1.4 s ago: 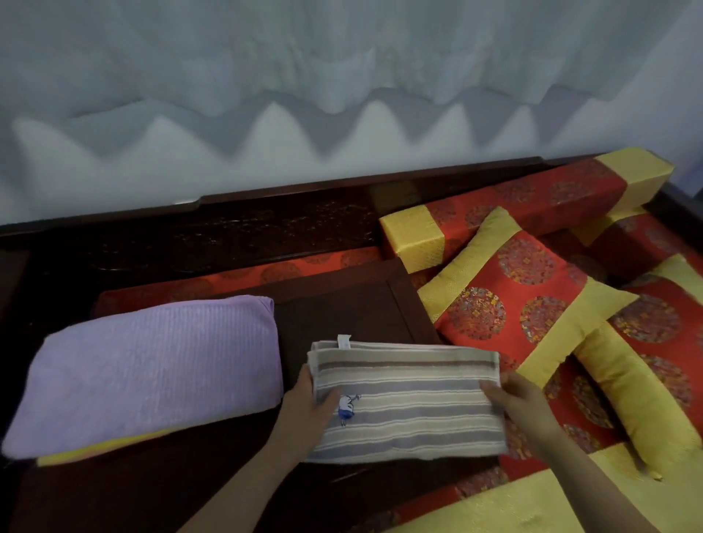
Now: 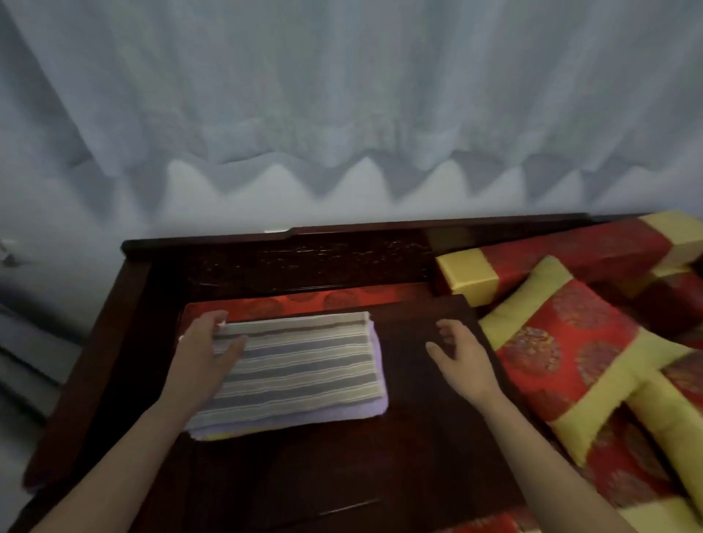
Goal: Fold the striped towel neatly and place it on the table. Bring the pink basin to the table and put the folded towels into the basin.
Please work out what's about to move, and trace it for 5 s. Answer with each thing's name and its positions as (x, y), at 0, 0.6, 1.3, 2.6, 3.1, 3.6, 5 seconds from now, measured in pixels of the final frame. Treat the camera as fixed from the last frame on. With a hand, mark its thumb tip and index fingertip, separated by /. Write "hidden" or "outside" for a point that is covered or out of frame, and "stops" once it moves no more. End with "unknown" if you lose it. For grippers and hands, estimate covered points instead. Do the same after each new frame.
left hand: (243, 336)/(228, 314) outside outside outside outside outside outside
right hand: (427, 344)/(436, 325) outside outside outside outside outside outside

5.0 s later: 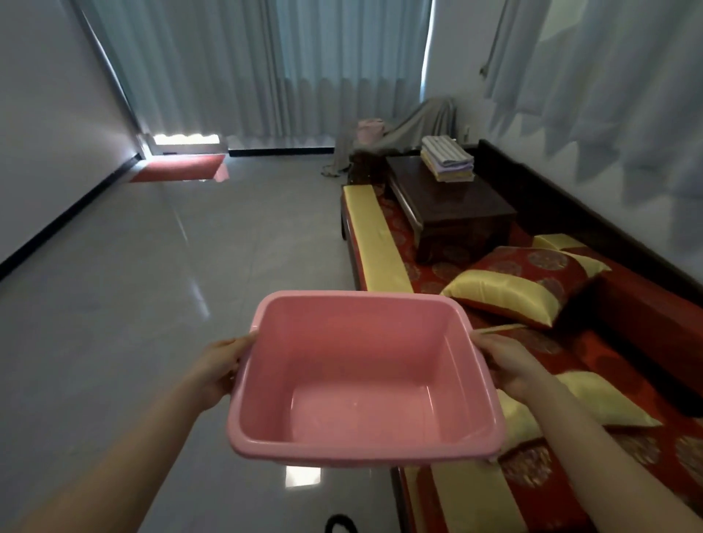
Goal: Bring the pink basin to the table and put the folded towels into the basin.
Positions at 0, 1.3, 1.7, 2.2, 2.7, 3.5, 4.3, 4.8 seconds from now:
grey striped towel: (446, 149) (446, 149) (446, 149) (446, 149) (446, 149) (442, 149) (435, 140) (449, 106)
pink plastic basin: (365, 377) (404, 171) (426, 179) stops
stack of folded purple, yellow and pink towels: (448, 167) (448, 167) (448, 167) (448, 167) (448, 167) (429, 172) (423, 163) (440, 136)
left hand: (262, 332)/(263, 348) (380, 126)/(378, 131) (418, 135)/(413, 146) (426, 139)/(421, 150) (434, 123)/(430, 126) (436, 135)/(434, 146) (429, 129)/(429, 138) (437, 90)/(441, 103)
right hand: (465, 332)/(459, 343) (445, 162)/(444, 165) (459, 171)/(458, 178) (457, 172)/(453, 174) (472, 132)/(475, 138) (452, 153)/(453, 161) (447, 148)/(448, 152) (467, 117)/(466, 128)

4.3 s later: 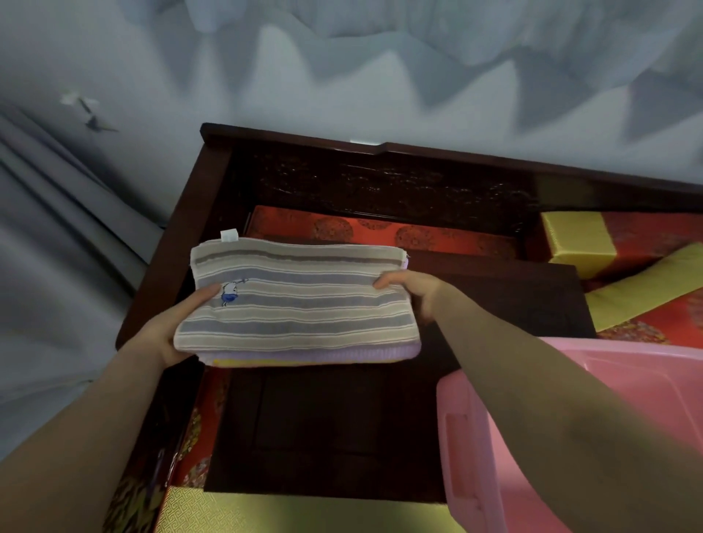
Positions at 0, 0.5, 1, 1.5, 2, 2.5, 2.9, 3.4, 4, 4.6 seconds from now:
grey striped towel: (301, 298) (387, 242) outside (606, 475) (628, 498) (568, 462) outside stops
pink plastic basin: (560, 440) (560, 440) (560, 440) (560, 440) (560, 440) (560, 440) (560, 440) (573, 442) outside outside
stack of folded purple, yellow and pink towels: (308, 352) (391, 322) outside (576, 530) hidden hidden hidden hidden hidden hidden
left hand: (223, 288)/(236, 296) (284, 244)/(302, 245) outside/(693, 465) (568, 466)/(539, 453) (584, 501)/(607, 421) (523, 485)/(510, 421) (566, 475)/(551, 421) (492, 433)/(498, 455) outside outside
right hand: (373, 292)/(371, 291) (491, 228)/(469, 243) outside (686, 496)/(663, 447) (686, 509)/(651, 426) (643, 507)/(630, 426) outside outside outside unknown

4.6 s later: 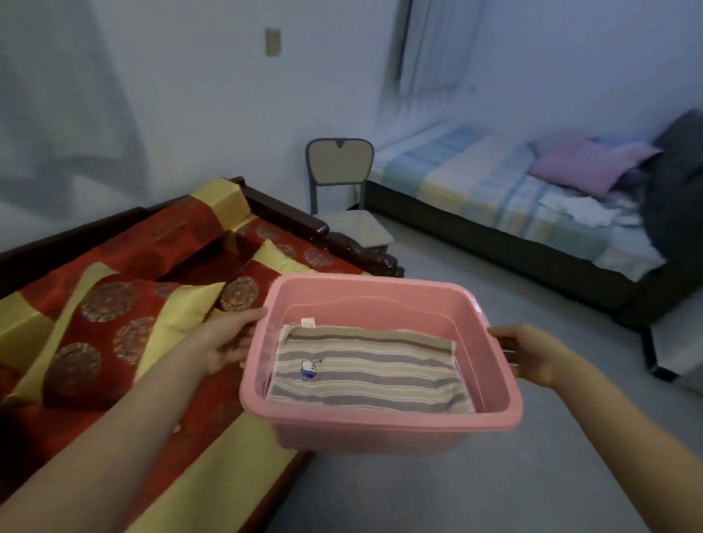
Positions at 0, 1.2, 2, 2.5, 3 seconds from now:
pink plastic basin: (378, 360) (508, 187) (403, 151) (362, 173) (358, 173)
left hand: (269, 311)/(268, 321) (440, 199)/(439, 203) (359, 182)/(361, 183) (330, 206)/(331, 211) (327, 205)/(325, 211)
right hand: (487, 333)/(482, 340) (528, 206)/(529, 205) (409, 173)/(407, 174) (372, 188)/(370, 188) (365, 187)/(366, 190)

